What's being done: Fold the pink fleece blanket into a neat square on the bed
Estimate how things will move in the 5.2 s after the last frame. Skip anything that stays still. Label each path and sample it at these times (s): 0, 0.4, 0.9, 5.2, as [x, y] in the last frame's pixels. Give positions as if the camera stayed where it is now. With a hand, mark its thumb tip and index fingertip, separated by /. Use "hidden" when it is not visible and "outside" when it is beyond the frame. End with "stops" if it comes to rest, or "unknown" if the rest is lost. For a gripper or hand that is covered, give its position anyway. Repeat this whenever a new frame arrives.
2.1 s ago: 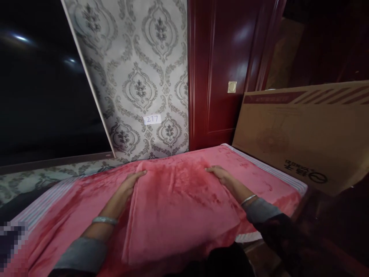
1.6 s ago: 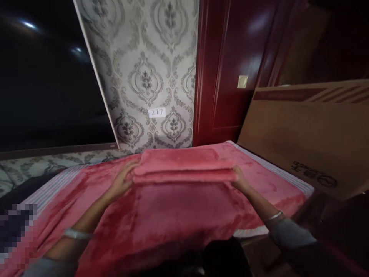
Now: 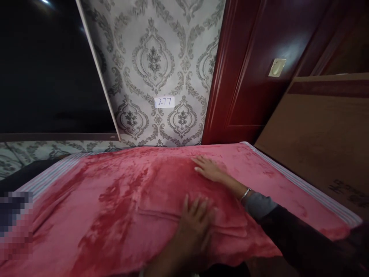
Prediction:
left hand: [206, 228]/[214, 208] [181, 222]/[187, 201] [183, 225]/[187, 203] unknown
right hand: [194, 169]/[192, 161] [178, 172]/[176, 164] [182, 162]/[183, 158] unknown

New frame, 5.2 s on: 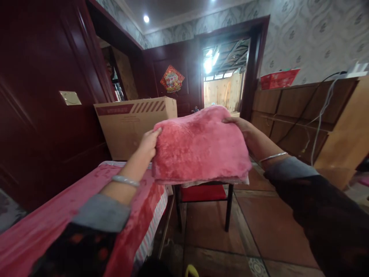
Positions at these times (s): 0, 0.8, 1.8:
small pink fleece blanket: [202, 148] [214, 158] [212, 164]
left hand: [165, 130]/[164, 131] [185, 143]/[180, 138] [209, 151]/[204, 137]
right hand: [224, 123]/[216, 128] [230, 136]/[230, 131] [209, 141]/[208, 138]

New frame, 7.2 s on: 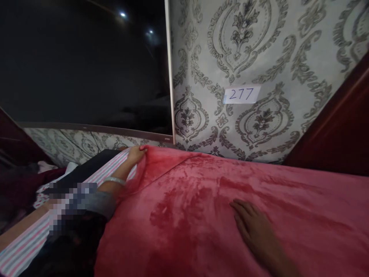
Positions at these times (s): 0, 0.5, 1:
large pink fleece blanket: [216, 215] [215, 205] [214, 207]
left hand: [148, 152]/[147, 154] [149, 142]/[147, 144] [159, 149]/[156, 147]

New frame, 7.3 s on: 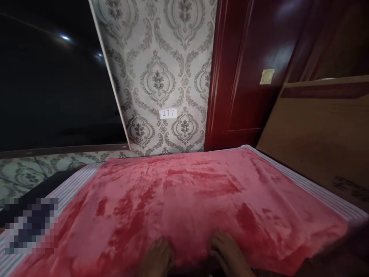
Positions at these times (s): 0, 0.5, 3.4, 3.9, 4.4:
large pink fleece blanket: [184, 206] [176, 198] [171, 208] [181, 202] [178, 206]
left hand: [171, 259]/[170, 264] [200, 243]/[204, 229] outside [84, 251]/[85, 238] [95, 207]/[90, 199]
right hand: [210, 248]/[208, 255] [287, 208]/[279, 204] unknown

